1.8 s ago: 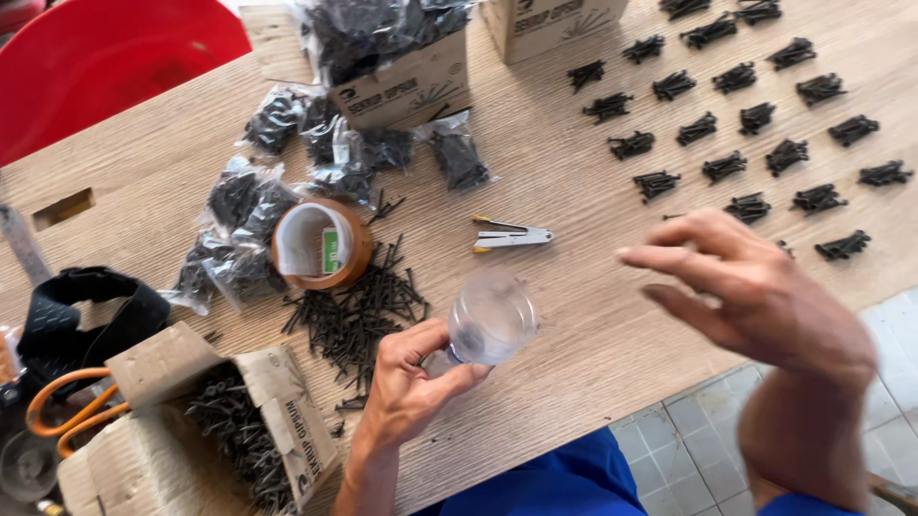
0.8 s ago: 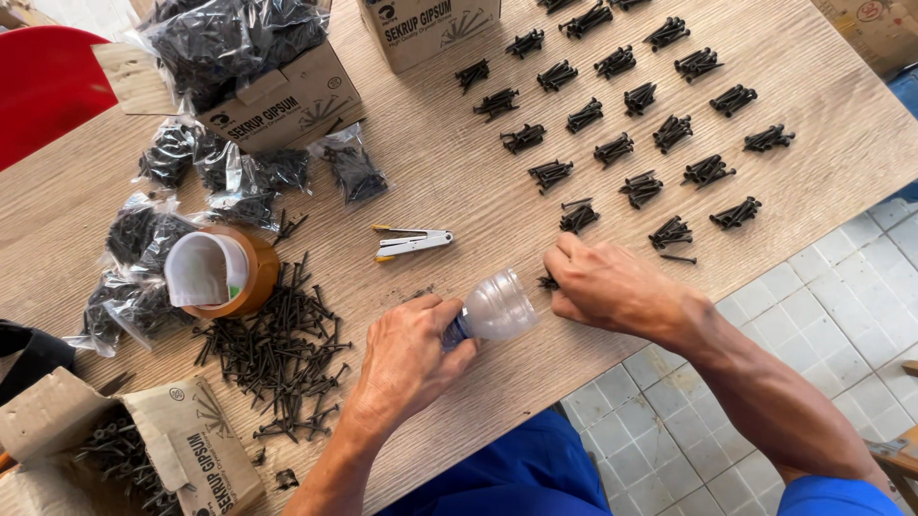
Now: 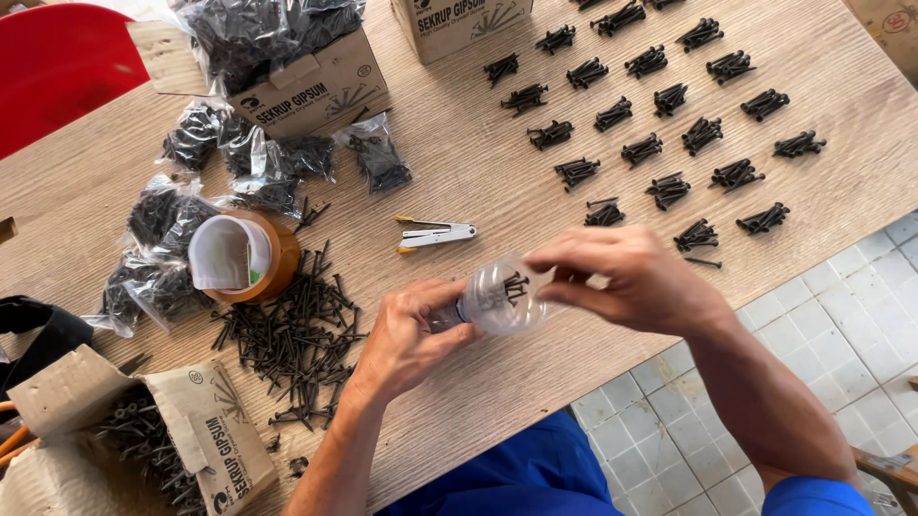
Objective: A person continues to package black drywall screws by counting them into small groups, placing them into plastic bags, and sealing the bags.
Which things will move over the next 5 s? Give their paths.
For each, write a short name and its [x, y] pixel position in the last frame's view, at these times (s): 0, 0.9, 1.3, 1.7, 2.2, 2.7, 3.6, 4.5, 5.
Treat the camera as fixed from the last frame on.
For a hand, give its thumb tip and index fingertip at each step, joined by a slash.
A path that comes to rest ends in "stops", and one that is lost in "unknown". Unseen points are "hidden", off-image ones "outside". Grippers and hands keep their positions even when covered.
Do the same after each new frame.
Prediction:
clear plastic bottle-top funnel: [501, 297] [494, 280] [508, 274] [512, 276] [497, 309] [518, 308] [528, 293] [558, 286] [506, 294]
small clear plastic bag: hidden [448, 306] [459, 303] [461, 303] [440, 309] [455, 327] [473, 312] [479, 312] [455, 316]
small bunch of black screws: [604, 214] [582, 228] [573, 232] [543, 255] [500, 301] hidden hidden hidden hidden
small bunch of black screws: [696, 235] [696, 235] [696, 235] [696, 235] [696, 235] [683, 245] [551, 280] hidden hidden
small bunch of black screws: [763, 218] [763, 218] [763, 218] [763, 218] [763, 218] [763, 218] [763, 218] [739, 224] [593, 263]
left hand: [481, 333]/[479, 291] [471, 325]/[458, 301] [489, 314]/[477, 288] [496, 315]/[487, 280] [482, 334]/[496, 286] [500, 344]/[498, 316] [514, 327]/[511, 297] [533, 340]/[537, 305] [485, 331]/[474, 302]
right hand: [537, 291]/[524, 268] [595, 243]/[606, 228] [587, 243]/[594, 231] [541, 272]/[542, 260] [679, 267]/[668, 214] [680, 261]/[689, 253] [544, 301]/[568, 294] [740, 238]/[744, 230] [594, 279]/[612, 266]

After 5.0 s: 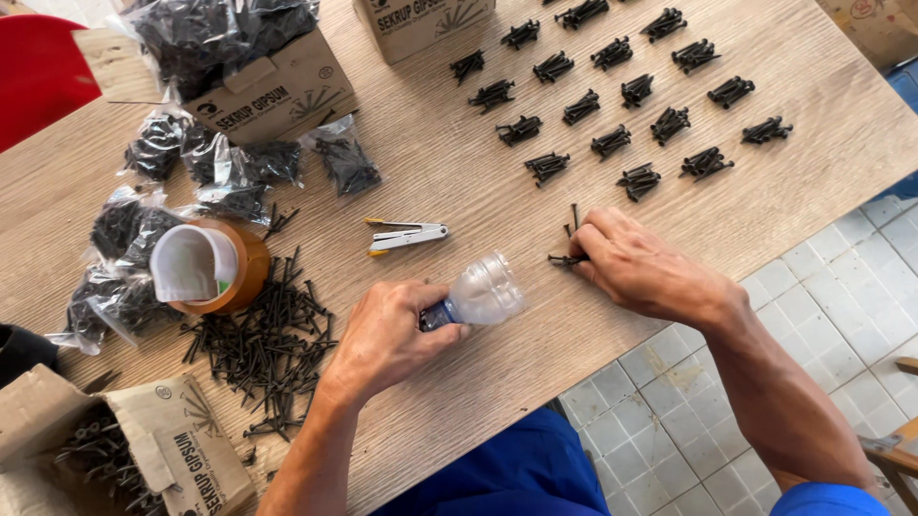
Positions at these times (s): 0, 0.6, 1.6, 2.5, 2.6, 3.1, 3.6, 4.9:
clear plastic bottle-top funnel: [482, 292] [491, 295] [470, 281] [462, 292] [454, 290] [376, 323] [435, 142] [427, 162]
small clear plastic bag: [432, 317] [431, 317] [409, 310] [407, 315] [399, 317] [387, 323] [375, 331] [317, 300]
small bunch of black screws: [569, 258] [509, 292] hidden hidden hidden hidden hidden hidden
single black screw: [575, 215] [575, 215] hidden [461, 295] hidden hidden hidden hidden
left hand: [462, 331]/[451, 302] [476, 333]/[476, 293] [448, 323]/[448, 280] [455, 334]/[457, 292] [454, 333]/[458, 286] [387, 357]/[398, 303] [377, 320]/[373, 317] [263, 280]/[280, 275]
right hand: [571, 273]/[588, 260] [518, 304]/[505, 281] [541, 247]/[532, 235] [473, 297]/[477, 295] [458, 300]/[456, 298] [384, 398]/[373, 373] [434, 169]/[441, 161] [353, 322]/[341, 294]

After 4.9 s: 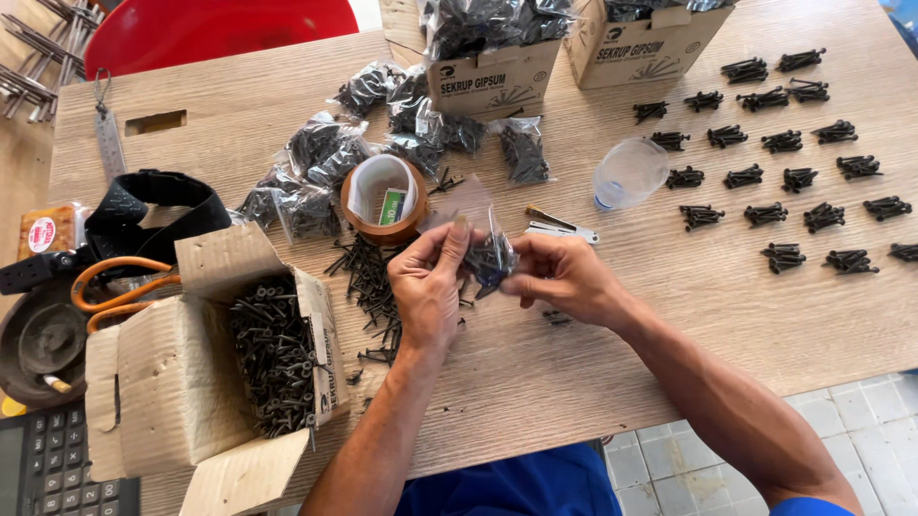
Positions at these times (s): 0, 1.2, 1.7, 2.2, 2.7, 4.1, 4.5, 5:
small clear plastic bag: [489, 258] [519, 258] [525, 258] [521, 262] [516, 263] [519, 274] [521, 274] [511, 276]
left hand: [467, 221]/[477, 223] [553, 290]/[530, 253] [554, 297]/[528, 233] [551, 299]/[532, 265] [545, 281]/[534, 268] [513, 249]/[508, 247] [509, 246]/[501, 233] [495, 243]/[486, 228]
right hand: [503, 290]/[499, 262] [532, 233]/[531, 236] [532, 231]/[531, 235] [533, 232]/[531, 235] [537, 232]/[535, 232] [526, 249]/[529, 241] [530, 251]/[538, 235] [518, 276]/[513, 256]

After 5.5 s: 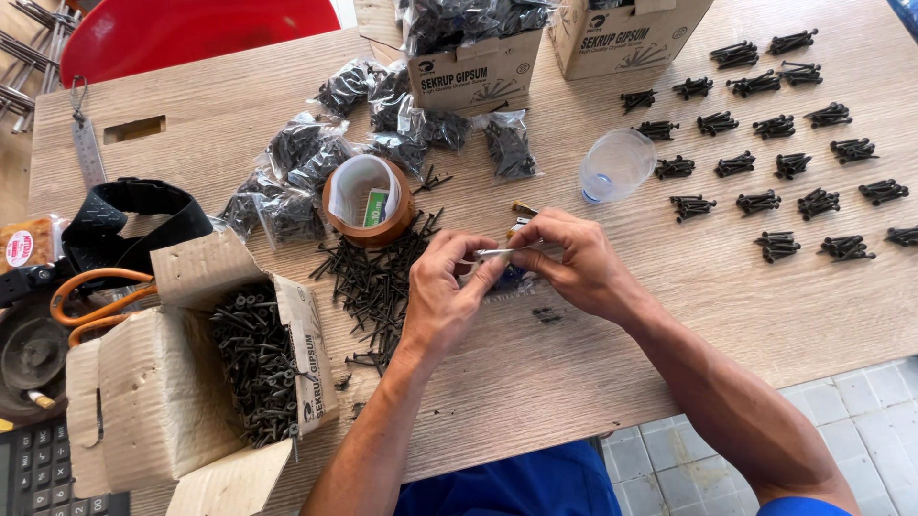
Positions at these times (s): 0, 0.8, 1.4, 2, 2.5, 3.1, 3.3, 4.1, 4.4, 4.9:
small clear plastic bag: [505, 272] [501, 275] [495, 273] [515, 274] [497, 285] [497, 284] [499, 278] [467, 243] stops
white and yellow stapler: [522, 218] [534, 225] [548, 241] [535, 275] [536, 284] [535, 286] [542, 280] [493, 244] [491, 254] [478, 255]
left hand: [506, 258]/[497, 245] [490, 247]/[492, 258] [485, 247]/[487, 257] [514, 264]/[515, 264] [526, 303]/[522, 271] [520, 295]/[521, 271] [520, 290]/[518, 263] [506, 255]/[493, 230] [497, 251]/[493, 248] [416, 227]/[428, 229]
right hand: [510, 256]/[511, 251] [537, 236]/[520, 208] [542, 263]/[531, 211] [529, 290]/[541, 264] [533, 295]/[550, 279] [530, 299]/[542, 282] [532, 298]/[534, 270] [498, 265]/[492, 243] [499, 277]/[499, 219] [526, 253]/[541, 240]

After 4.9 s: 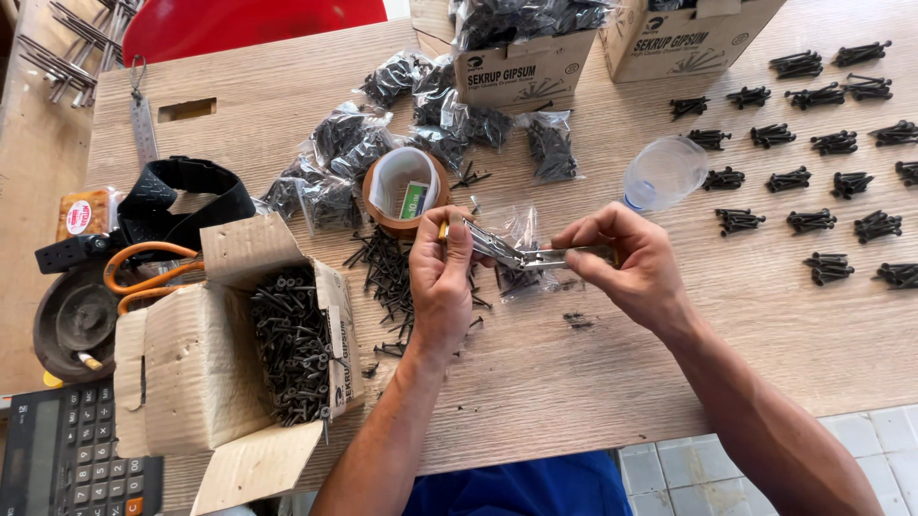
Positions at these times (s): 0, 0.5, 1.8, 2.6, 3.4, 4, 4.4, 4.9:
white and yellow stapler: [519, 257] [505, 260] [533, 304] [518, 269] [478, 256] [481, 257] [485, 255] [469, 251]
small green staple box: [413, 201] [413, 201] [413, 201] [413, 201] [413, 201] [411, 193] [410, 188] [510, 233]
left hand: [456, 223]/[468, 226] [447, 213]/[463, 211] [516, 247]/[528, 251] [464, 223]/[478, 223] [396, 241]/[415, 233] [404, 238]/[424, 234] [412, 229]/[426, 232] [491, 226]/[486, 217]
right hand: [564, 257]/[581, 245] [538, 348]/[519, 243] [524, 310]/[527, 263] [539, 268]/[543, 270] [399, 187]/[412, 205] [394, 182]/[416, 190] [424, 193]/[407, 181] [512, 240]/[511, 195]

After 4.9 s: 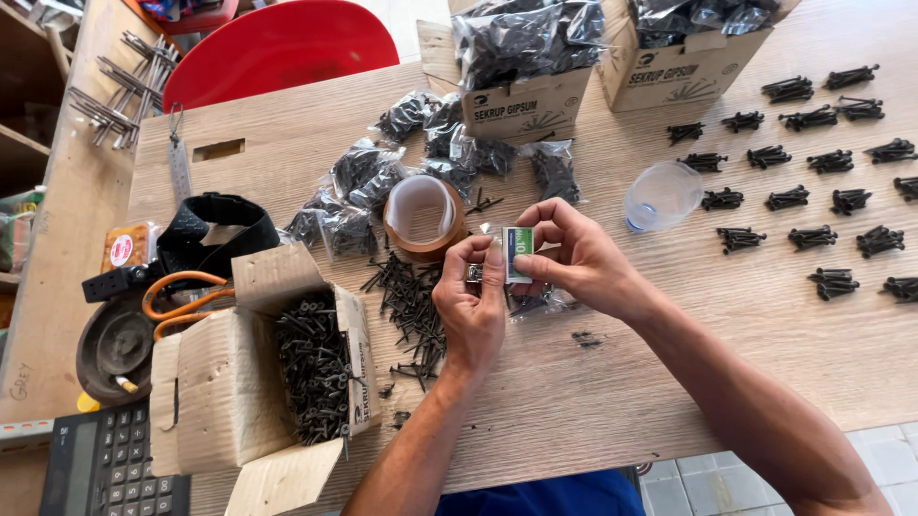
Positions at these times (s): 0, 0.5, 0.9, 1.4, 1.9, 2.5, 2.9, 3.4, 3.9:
white and yellow stapler: [479, 272] [535, 283] [540, 285] [546, 289] [540, 283] [543, 286] [547, 281] [552, 281] [541, 284]
small green staple box: [518, 255] [522, 265] [518, 269] [522, 278] [489, 247] [493, 249] [488, 250] stops
left hand: [499, 249]/[495, 240] [507, 248]/[517, 264] [508, 251]/[529, 262] [510, 258]/[524, 267] [469, 237]/[494, 231] [476, 242]/[499, 235] [468, 240]/[497, 235] [469, 241]/[496, 237] [459, 238]/[478, 225]
right hand: [519, 261]/[518, 219] [522, 248]/[525, 238] [511, 248]/[512, 241] [507, 235]/[514, 250] [500, 290]/[501, 275] [511, 285]/[517, 282] [515, 283]/[523, 279] [535, 264]/[522, 247] [514, 285]/[512, 272]

